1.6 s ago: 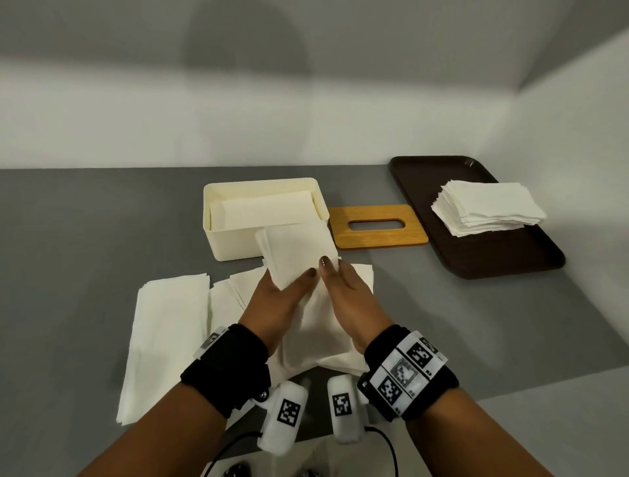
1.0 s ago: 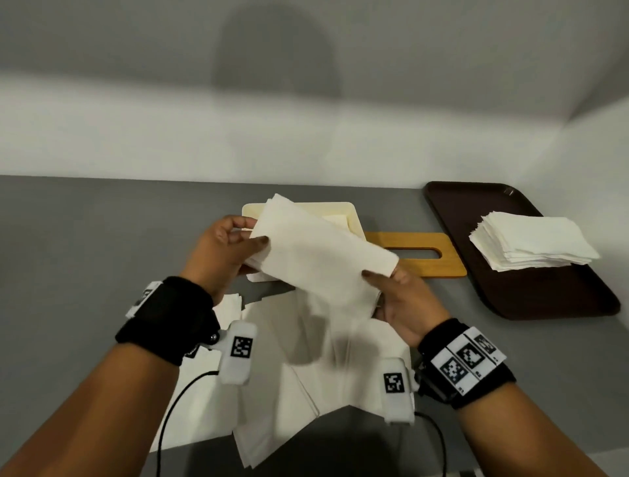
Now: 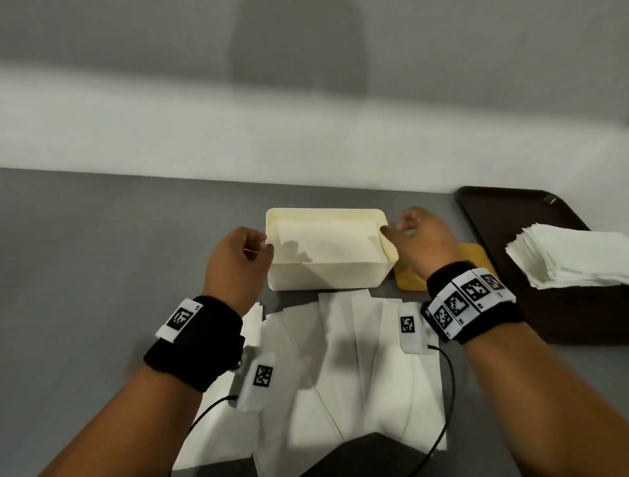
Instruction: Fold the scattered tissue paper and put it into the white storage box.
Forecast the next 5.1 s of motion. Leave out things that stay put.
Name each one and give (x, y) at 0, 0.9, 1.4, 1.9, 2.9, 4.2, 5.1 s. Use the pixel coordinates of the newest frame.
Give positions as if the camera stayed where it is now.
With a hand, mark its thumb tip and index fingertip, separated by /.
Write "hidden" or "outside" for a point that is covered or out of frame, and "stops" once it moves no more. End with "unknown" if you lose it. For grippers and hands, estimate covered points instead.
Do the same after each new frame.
folded white tissue bundle: (408, 374) (403, 369) (429, 360) (355, 350) (297, 350) (253, 353) (280, 371)
white tissue sheet: hidden hidden hidden (401, 359) (378, 333) hidden hidden
white tissue sheet: hidden hidden hidden hidden (376, 414) (353, 347) (286, 352)
left hand: (266, 243)/(264, 239) (381, 356)/(374, 346) (424, 349)/(415, 339) (351, 341)/(344, 312) (283, 327)/(293, 313) (241, 338)/(247, 321) (247, 329)/(280, 328)
right hand: (384, 225)/(398, 222) (412, 336)/(425, 320) (453, 330)/(440, 312) (409, 328)/(411, 348) (394, 329)/(389, 318) (356, 353)/(376, 356) (306, 336)/(296, 317)

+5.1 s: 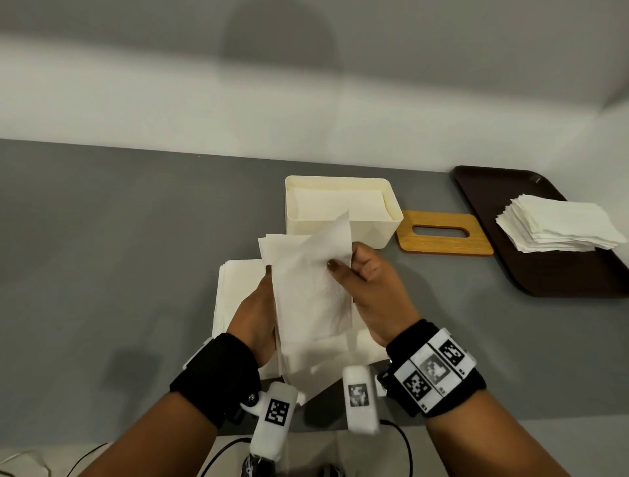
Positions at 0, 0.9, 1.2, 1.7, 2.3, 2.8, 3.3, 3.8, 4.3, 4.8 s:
folded white tissue bundle: (305, 305) (308, 298) (309, 295) (321, 253) (353, 189) (344, 201) stops
stack of long white tissues: (236, 295) (236, 295) (236, 295) (236, 295) (236, 295) (236, 295) (236, 295) (194, 312) (112, 297) (96, 283)
white tissue sheet: hidden hidden hidden hidden (315, 301) (315, 301) (315, 301) (315, 301) (315, 301) (306, 312)
left hand: (278, 267)/(304, 269) (298, 277)/(309, 272) (309, 270)/(319, 267) (290, 224)/(288, 215) (277, 198)/(281, 197) (289, 209)/(287, 205) (221, 271)/(218, 275) (224, 309)/(217, 314) (210, 276)/(222, 288) (187, 278)/(193, 270)
right hand: (332, 265)/(323, 251) (334, 254)/(329, 258) (320, 265)/(315, 267) (354, 284)/(353, 274) (395, 193)/(398, 188) (375, 194)/(381, 191) (292, 281)/(302, 284) (253, 303)/(274, 311) (232, 298)/(232, 283) (278, 324)/(309, 301)

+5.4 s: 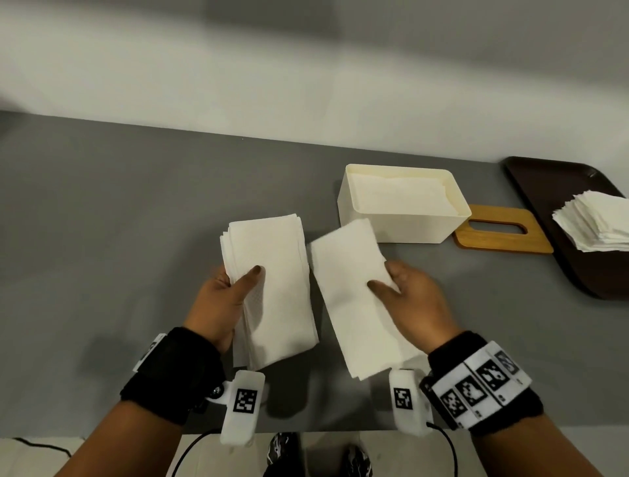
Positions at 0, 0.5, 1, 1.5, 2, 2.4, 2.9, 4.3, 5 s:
stack of long white tissues: (272, 290) (320, 282) (327, 292) (292, 279) (294, 287) (313, 289) (336, 292) (310, 282) (360, 262)
white tissue sheet: hidden (418, 298) (418, 298) (381, 307) (392, 319) (406, 287) (361, 290) hidden hidden
white tissue sheet: hidden hidden hidden hidden hidden (404, 372) (404, 372) (360, 263) hidden
left hand: (260, 268)/(265, 257) (304, 246)/(316, 246) (326, 264)/(326, 254) (292, 255)/(294, 246) (296, 261)/(296, 252) (308, 254)/(319, 256) (318, 241)/(336, 254) (317, 231)/(330, 240) (378, 228)/(376, 224)
right hand: (372, 279)/(370, 279) (339, 263)/(336, 262) (354, 248)/(336, 264) (372, 300)/(394, 287) (405, 296)/(414, 300) (418, 270)/(412, 267) (364, 272)/(362, 274) (384, 250)/(382, 249) (407, 234)/(402, 231)

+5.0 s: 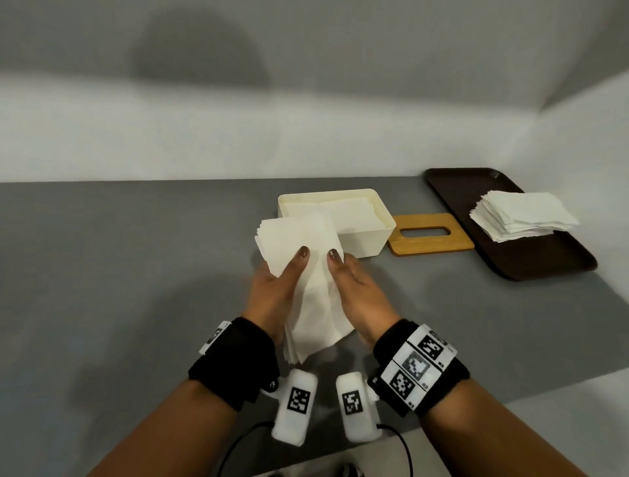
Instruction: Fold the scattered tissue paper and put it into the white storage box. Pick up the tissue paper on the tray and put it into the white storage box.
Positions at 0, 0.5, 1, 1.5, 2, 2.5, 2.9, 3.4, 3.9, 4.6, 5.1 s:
stack of long white tissues: (307, 285) (317, 244) (317, 215) (316, 224) (292, 228) stops
bunch of white tissues: (529, 209) (529, 209) (529, 209) (529, 209) (529, 209) (529, 209) (512, 215) (534, 205) (522, 181) (389, 183) (323, 185)
left hand: (306, 252)/(306, 249) (312, 207)/(315, 200) (285, 212)/(284, 212) (286, 215)/(282, 215) (412, 182)/(408, 182) (515, 191)/(514, 191) (506, 197)/(497, 193) (546, 185)/(524, 175) (489, 168)/(499, 187) (413, 159)/(405, 157) (312, 168)/(305, 163)
right hand: (332, 253)/(329, 252) (371, 265)/(363, 254) (375, 199)/(371, 190) (366, 201)/(373, 192) (468, 204)/(478, 196) (560, 207)/(557, 203) (534, 204)/(529, 189) (545, 193)/(557, 189) (554, 168)/(540, 165) (419, 157)/(414, 153) (376, 193)/(365, 189)

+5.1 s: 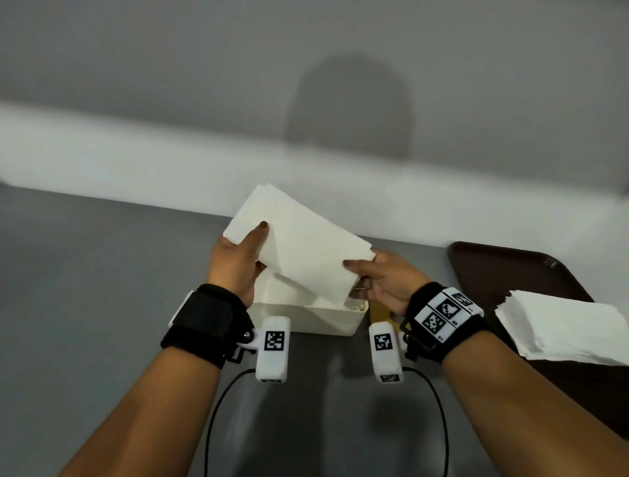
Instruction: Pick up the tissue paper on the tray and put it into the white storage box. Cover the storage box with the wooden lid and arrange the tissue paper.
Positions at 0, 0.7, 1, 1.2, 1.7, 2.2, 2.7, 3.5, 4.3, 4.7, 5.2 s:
bunch of white tissues: (300, 244) (303, 282) (295, 279) (295, 279) (295, 279) (295, 279) (295, 279) (295, 279) hidden hidden hidden
bunch of white tissues: (568, 327) (568, 327) (568, 327) (568, 327) (568, 327) (582, 325) (616, 305) (419, 264) (314, 276) stops
slotted wooden lid: (403, 315) (403, 315) (403, 315) (403, 315) (403, 315) (403, 315) (403, 315) (403, 315) (403, 315) (425, 322) (429, 304)
left hand: (266, 228)/(264, 221) (255, 277)/(246, 261) (282, 270)/(273, 261) (362, 263)/(354, 262) (528, 303)/(519, 308) (530, 317)/(511, 309) (533, 286)/(514, 301) (362, 259)/(357, 252) (257, 280)/(253, 268) (322, 279)/(318, 273) (384, 285)/(371, 281)
right hand: (343, 267)/(340, 258) (343, 283)/(354, 276) (357, 276)/(370, 252) (422, 275)/(434, 262) (619, 326)/(628, 327) (625, 324)/outside outside (457, 261)/(454, 258) (370, 283)/(376, 278) (402, 352)/(411, 323) (412, 330)/(415, 302)

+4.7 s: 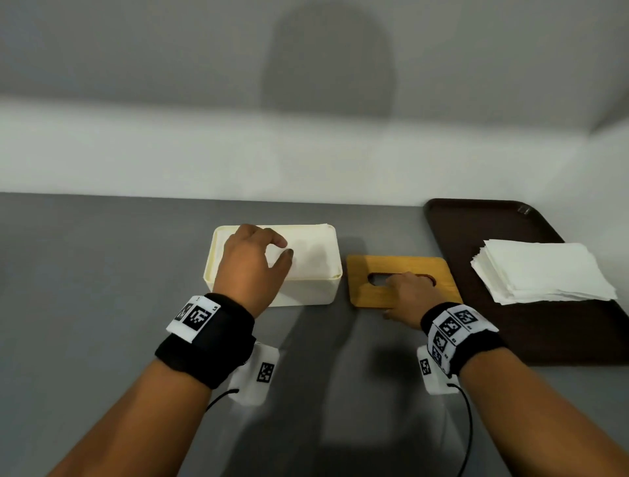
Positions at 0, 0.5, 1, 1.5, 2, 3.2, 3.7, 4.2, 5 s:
slotted wooden lid: (402, 281) (405, 263) (366, 232) (286, 236) (276, 250) (278, 252) (290, 254) stops
left hand: (290, 251)/(286, 245) (353, 249)/(341, 247) (314, 217)/(314, 218) (227, 229)/(227, 248) (220, 242)/(214, 243) (253, 238)/(242, 218) (271, 243)/(260, 220) (286, 258)/(282, 268) (290, 257)/(289, 265)
right hand: (381, 312)/(389, 284) (388, 291)/(390, 263) (370, 254)/(382, 222) (335, 237)/(338, 241) (321, 245)/(327, 261) (294, 240)/(307, 219) (305, 249)/(317, 227) (293, 267)/(295, 258) (314, 248)/(306, 245)

